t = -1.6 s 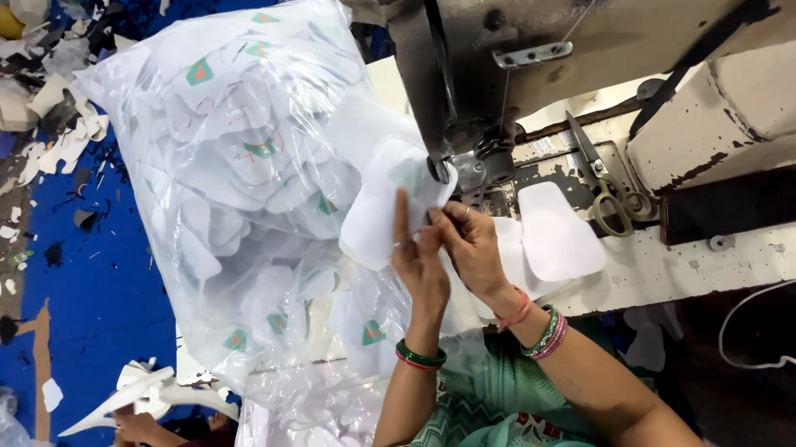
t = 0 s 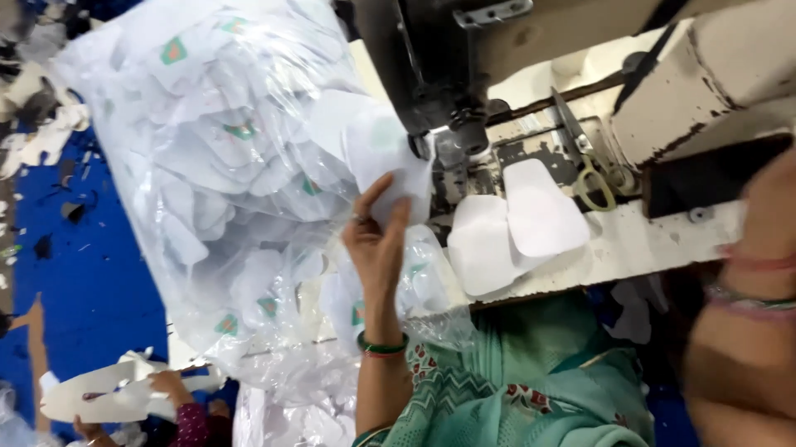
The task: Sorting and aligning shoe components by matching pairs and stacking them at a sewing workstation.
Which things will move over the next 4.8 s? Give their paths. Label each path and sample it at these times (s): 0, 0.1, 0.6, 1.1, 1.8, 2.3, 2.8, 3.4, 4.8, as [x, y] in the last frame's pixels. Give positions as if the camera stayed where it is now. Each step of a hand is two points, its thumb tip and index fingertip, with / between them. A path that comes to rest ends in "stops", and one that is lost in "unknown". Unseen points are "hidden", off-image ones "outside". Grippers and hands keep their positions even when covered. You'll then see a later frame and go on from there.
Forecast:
plain white fabric lining piece: [544, 209] [544, 209] [579, 199] [511, 265] [472, 275] [441, 323] [425, 259] [373, 151] [384, 127]
white fabric piece with green logo: [352, 298] [352, 298] [352, 298] [340, 319] [492, 306] [483, 337] [469, 308] [423, 201] [408, 161]
left hand: [401, 209]/[389, 185] [381, 221]/[372, 201] [343, 313]/[338, 297] [350, 324]/[338, 317] [476, 326]/[489, 325] [469, 318]/[464, 281] [449, 268]/[446, 255] [404, 170]/[405, 165] [425, 187]/[405, 152]
right hand: [772, 154]/[794, 132] [663, 196]/[693, 163] [605, 201]/[612, 195] [550, 257]/[544, 242] [535, 293]/[511, 275] [508, 334]/[491, 305] [512, 317]/[493, 293] [458, 212]/[441, 188] [696, 167]/[701, 151]

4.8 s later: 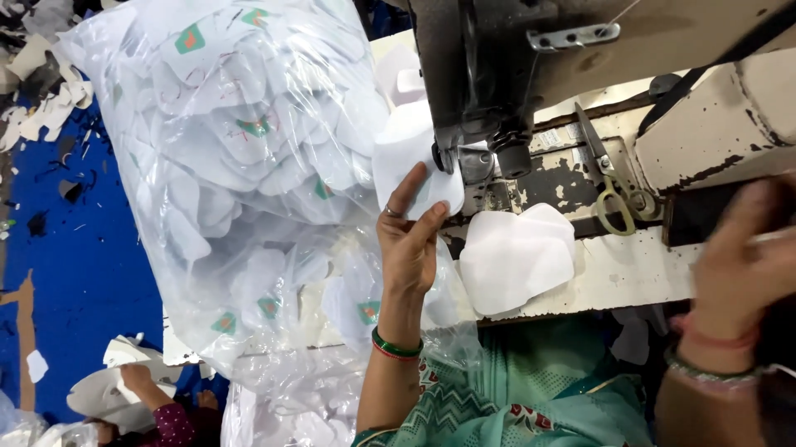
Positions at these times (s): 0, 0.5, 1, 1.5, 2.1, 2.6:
plain white fabric lining piece: [408, 149] [395, 137] [383, 177] [383, 174] [377, 169] [392, 190]
white fabric piece with green logo: [429, 184] [413, 170] [412, 195] [427, 185] [424, 173] [419, 167]
left hand: [443, 208]/[423, 169] [446, 190]/[416, 153] [466, 245]/[417, 186] [438, 213]/[423, 175] [444, 190]/[416, 156] [397, 223]/[378, 202]
right hand: [725, 210]/[733, 195] [606, 240]/[606, 229] [452, 220]/[445, 218] [456, 197]/[460, 199] [470, 215]/[470, 209] [445, 202]/[438, 211]

